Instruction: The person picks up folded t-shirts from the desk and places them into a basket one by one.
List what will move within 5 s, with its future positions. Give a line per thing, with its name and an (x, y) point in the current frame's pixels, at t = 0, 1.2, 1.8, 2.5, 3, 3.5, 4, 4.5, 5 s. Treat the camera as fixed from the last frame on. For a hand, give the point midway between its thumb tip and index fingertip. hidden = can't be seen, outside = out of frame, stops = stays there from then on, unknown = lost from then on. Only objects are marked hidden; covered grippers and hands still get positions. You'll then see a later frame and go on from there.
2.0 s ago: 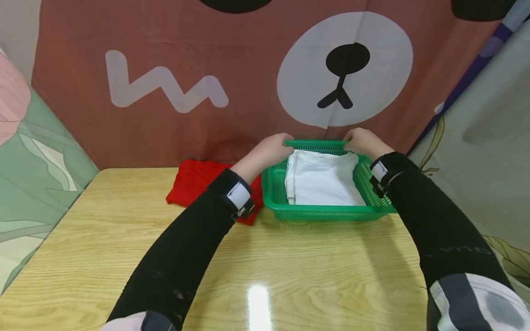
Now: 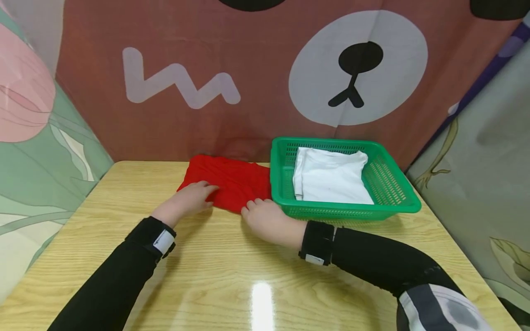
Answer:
folded red t-shirt: (230, 182) (220, 198) (218, 211) (216, 222) (216, 222) (214, 217) (210, 208) (213, 200) (211, 200)
left hand: (218, 198) (201, 224) (201, 241) (198, 260) (200, 253) (191, 244) (178, 226) (167, 202) (161, 196)
right hand: (253, 219) (252, 226) (254, 239) (256, 251) (256, 240) (256, 232) (256, 215) (255, 195) (253, 185)

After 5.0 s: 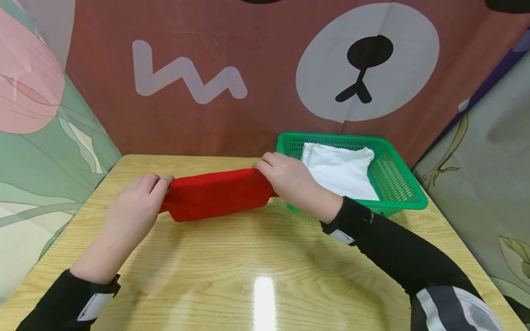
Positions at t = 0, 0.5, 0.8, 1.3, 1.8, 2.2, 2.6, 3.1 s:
folded red t-shirt: (218, 194) (214, 189) (212, 185) (212, 177) (219, 168) (230, 161) (240, 154) (258, 149)
left hand: (169, 190) (159, 179) (154, 171) (152, 158) (160, 148) (172, 139) (182, 130) (203, 123)
right hand: (260, 180) (260, 167) (261, 161) (264, 149) (272, 135) (284, 128) (295, 119) (313, 115)

